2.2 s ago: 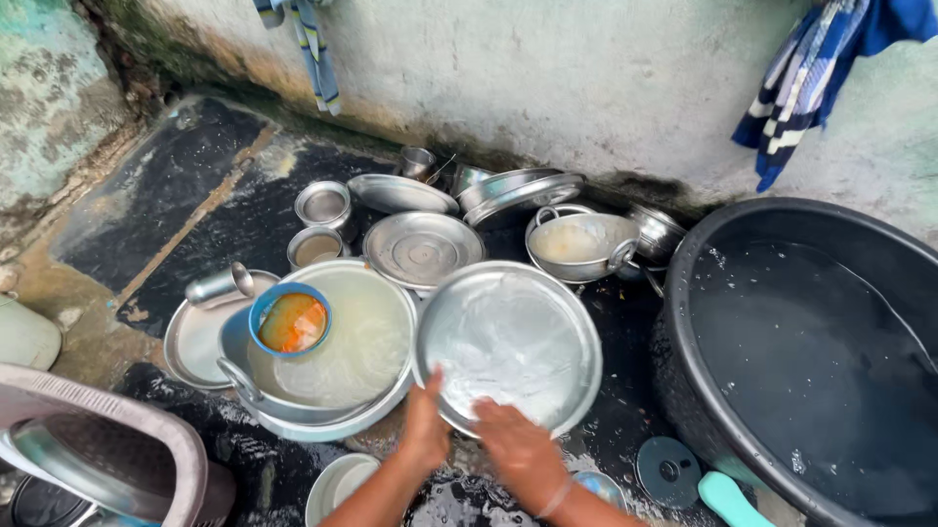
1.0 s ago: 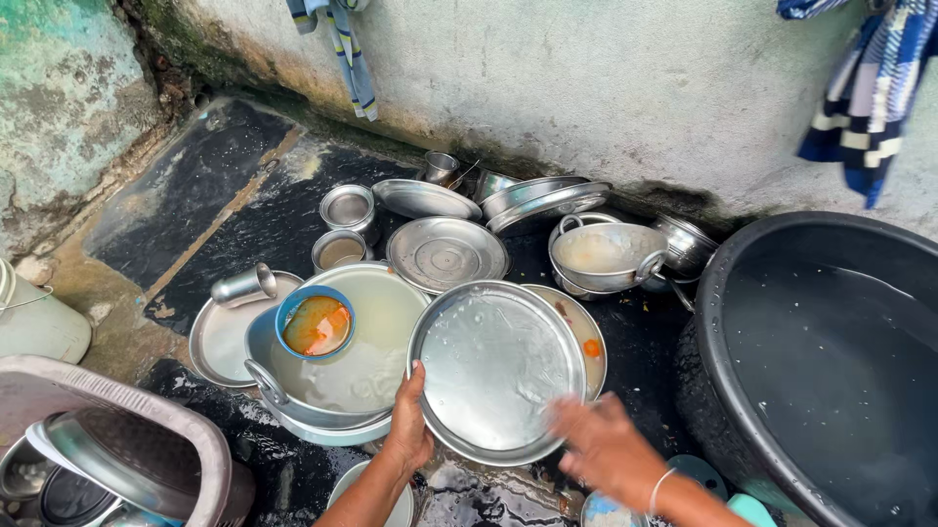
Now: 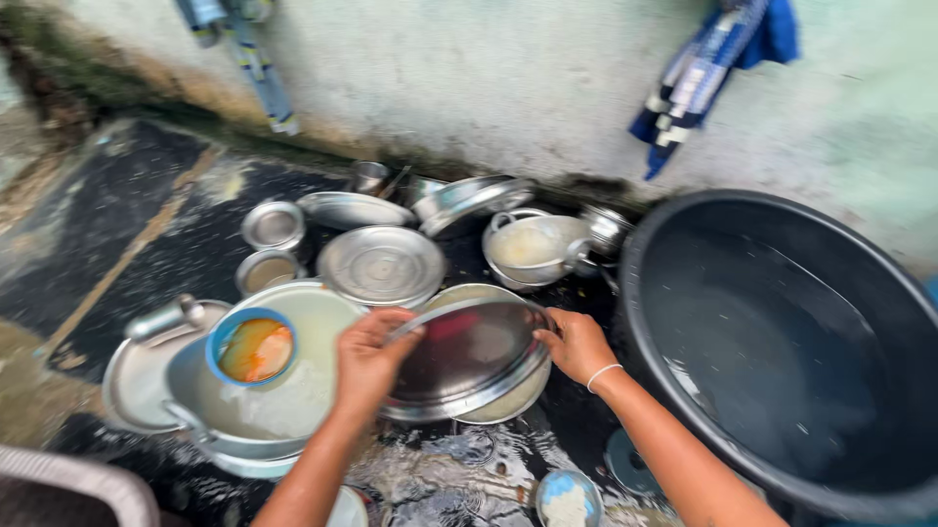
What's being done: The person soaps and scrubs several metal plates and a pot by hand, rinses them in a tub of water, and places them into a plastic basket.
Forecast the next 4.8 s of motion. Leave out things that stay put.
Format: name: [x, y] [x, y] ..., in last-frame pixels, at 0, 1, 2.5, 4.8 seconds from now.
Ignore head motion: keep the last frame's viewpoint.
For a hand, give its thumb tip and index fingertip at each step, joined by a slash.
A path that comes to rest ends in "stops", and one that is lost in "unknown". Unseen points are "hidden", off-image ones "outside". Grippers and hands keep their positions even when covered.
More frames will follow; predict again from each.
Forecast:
round steel plate with raised rim: [463, 359] [800, 322] [824, 304] outside
left hand: [421, 332]/[415, 318] [603, 511]/[598, 485] [726, 428]/[700, 404] outside
right hand: [537, 330]/[535, 321] [887, 325]/[900, 328] [876, 295]/[892, 289] [620, 321]/[638, 267]

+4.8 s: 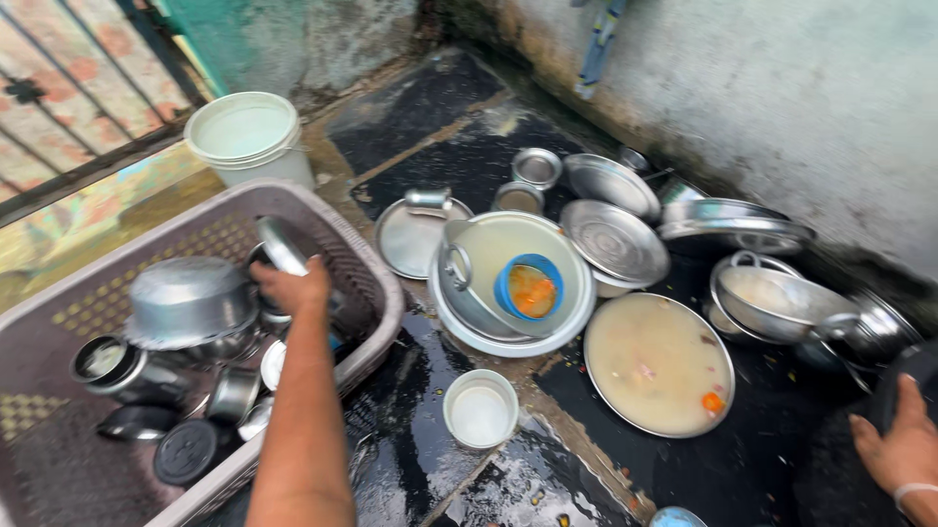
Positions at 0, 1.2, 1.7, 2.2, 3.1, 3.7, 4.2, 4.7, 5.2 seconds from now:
round steel plate with raised rim: [293, 261] [365, 265] stops
small two-handled aluminium pot (kadai): [780, 302] [780, 302] [801, 324] [758, 286] [703, 338] [717, 326] [718, 321] [729, 352] [703, 367]
small whitish scrubbing pad: outside outside outside outside outside [715, 494] [692, 513] [703, 509] [767, 408]
left hand: [318, 259]/[250, 266] [699, 348]/[709, 311] [798, 353]/[797, 339] [756, 303]/[745, 290] [689, 339]/[691, 355] [698, 328]/[708, 345] [698, 327]/[707, 339] [704, 337]/[715, 349] [670, 320]/[690, 329]
right hand: [856, 423]/[917, 382] [875, 428]/outside [872, 426]/[933, 373] [879, 437]/outside outside/[719, 514] [729, 505]/[728, 493] [709, 522]/[703, 500] [706, 526]/[698, 506] [760, 412]/[778, 395]

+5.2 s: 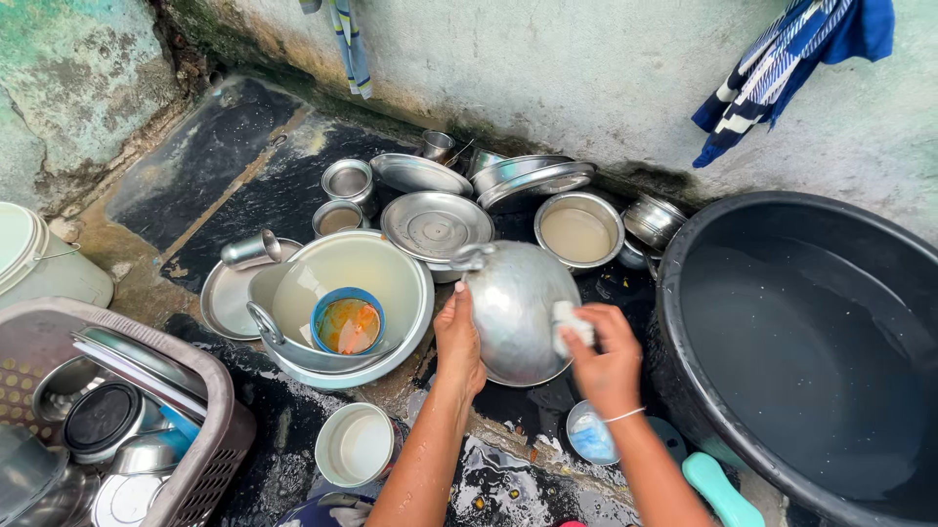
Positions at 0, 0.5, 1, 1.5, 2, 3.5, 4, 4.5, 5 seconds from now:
small two-handled aluminium pot (kadai): [519, 312] [511, 315] [515, 344] [525, 332] [524, 333] [562, 354] [568, 350] [586, 351] [573, 339]
small whitish scrubbing pad: [570, 328] [540, 339] [522, 334] [524, 326] [514, 383] [604, 283] [604, 273] [608, 281] [545, 343]
left hand: [466, 287]/[489, 287] [455, 285]/[486, 288] [502, 304]/[523, 314] [495, 296]/[523, 315] [498, 294]/[521, 315] [504, 317]/[521, 335] [507, 312]/[528, 330] [510, 338]/[552, 322] [506, 319]/[538, 334]
right hand: [563, 335]/[572, 315] [539, 340]/[548, 300] [542, 331]/[539, 298] [527, 343]/[531, 306] [503, 385]/[513, 342] [598, 279]/[587, 270] [589, 269]/[578, 263] [619, 272]/[594, 274] [521, 364]/[519, 342]

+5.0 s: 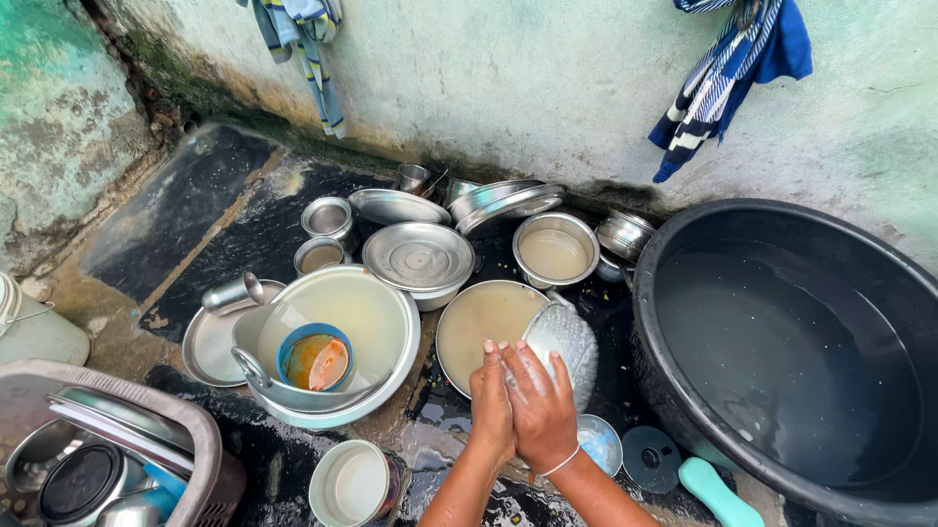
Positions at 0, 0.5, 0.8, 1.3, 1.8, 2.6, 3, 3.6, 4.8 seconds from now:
small two-handled aluminium pot (kadai): [554, 360] [529, 351] [536, 363] [526, 388] [539, 381] [509, 375] [522, 374] [514, 374] [539, 376]
small whitish scrubbing pad: [531, 366] [529, 359] [528, 355] [526, 344] [598, 348] [505, 437] [517, 398] [503, 413] [560, 322]
left hand: [490, 347]/[523, 358] [505, 348]/[527, 354] [503, 350]/[519, 370] [516, 351]/[507, 388] [514, 349]/[521, 367] [444, 334]/[441, 325] [462, 331]/[466, 331] [448, 332]/[453, 330] [491, 357]/[491, 320]
right hand: [508, 389]/[504, 368] [501, 396]/[508, 358] [516, 368]/[513, 344] [531, 360]/[523, 340] [605, 326]/[587, 316] [482, 429]/[504, 440] [509, 413]/[502, 380] [497, 460]/[497, 396] [570, 375]/[546, 328]

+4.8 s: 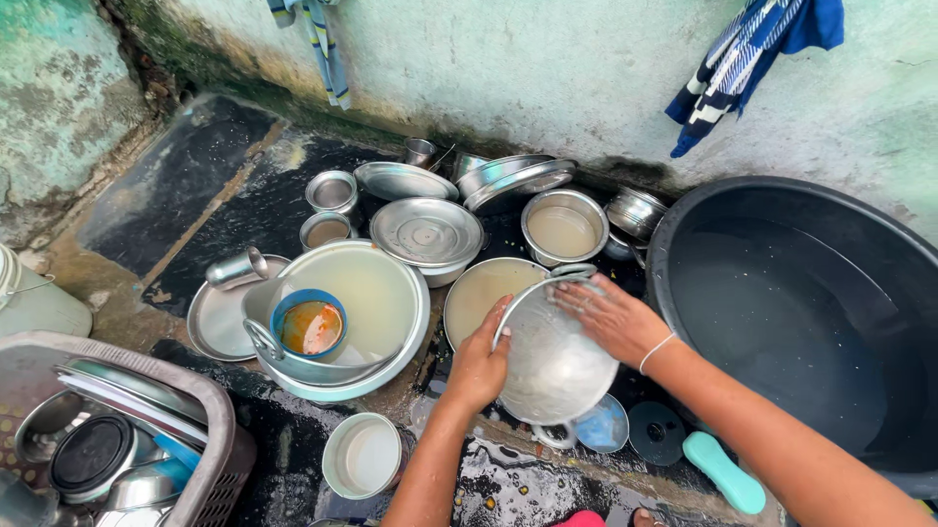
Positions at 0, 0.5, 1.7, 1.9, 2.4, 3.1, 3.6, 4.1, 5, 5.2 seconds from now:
small two-handled aluminium pot (kadai): [555, 351] [560, 342] [587, 356] [593, 363] [583, 355] [582, 363] [578, 343] [591, 358] [571, 331] [546, 335]
small whitish scrubbing pad: [575, 299] [564, 370] [572, 298] [543, 327] [526, 342] [522, 393] [564, 311] [535, 350] [541, 377] [543, 384]
left hand: [508, 331]/[508, 294] [501, 325]/[498, 292] [530, 382]/[520, 319] [527, 385]/[531, 334] [520, 349]/[512, 321] [519, 332]/[518, 305] [514, 338]/[511, 313] [533, 356]/[527, 321] [512, 324]/[507, 296] [485, 313]/[484, 292]
right hand: [582, 352]/[560, 305] [560, 388]/[541, 369] [571, 301]/[580, 293] [542, 326]/[547, 312] [515, 345]/[518, 330] [545, 399]/[537, 380] [550, 343]/[546, 323] [545, 349]/[542, 331] [516, 357]/[513, 328] [533, 406]/[522, 369]

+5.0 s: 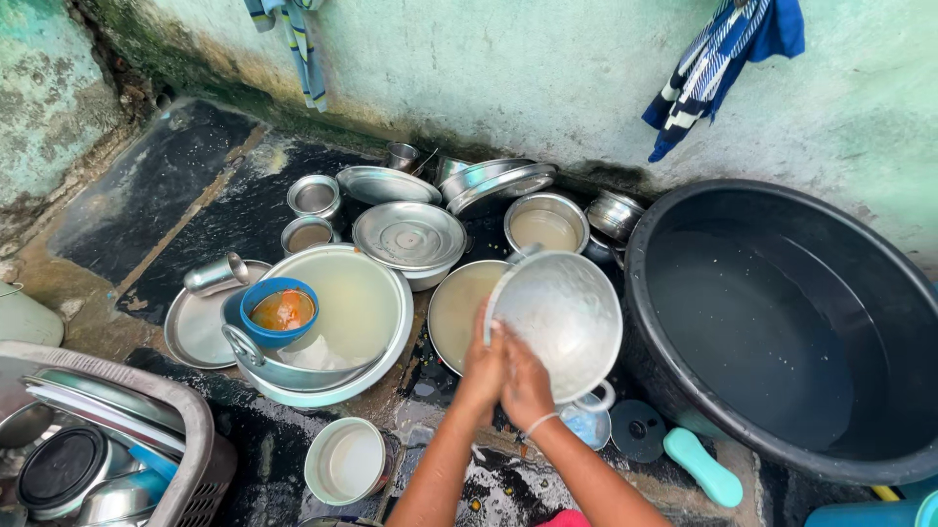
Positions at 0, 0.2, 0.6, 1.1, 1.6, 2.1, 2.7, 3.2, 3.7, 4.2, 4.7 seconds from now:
small two-handled aluminium pot (kadai): [554, 326] [530, 331] [534, 345] [554, 344] [548, 333] [527, 326] [519, 302] [540, 327] [538, 341] [549, 346] [532, 336]
small whitish scrubbing pad: [526, 373] [528, 379] [493, 400] [492, 387] [490, 375] [489, 364] [490, 374] [511, 372] [544, 320] [561, 303] [550, 383]
left hand: [496, 321]/[490, 293] [470, 311]/[467, 290] [481, 321]/[473, 291] [494, 321]/[494, 297] [500, 331]/[485, 330] [464, 318]/[451, 301] [451, 317]/[456, 309] [478, 324]/[472, 302] [483, 324]/[480, 300] [493, 334]/[485, 315] [482, 318]/[468, 306]
right hand: [501, 354]/[498, 326] [519, 401]/[507, 366] [484, 427]/[488, 369] [491, 388]/[494, 345] [505, 393]/[503, 367] [506, 400]/[489, 368] [496, 398]/[480, 373] [499, 360]/[503, 365] [511, 382]/[518, 328] [530, 356]/[544, 303] [533, 406]/[523, 377]

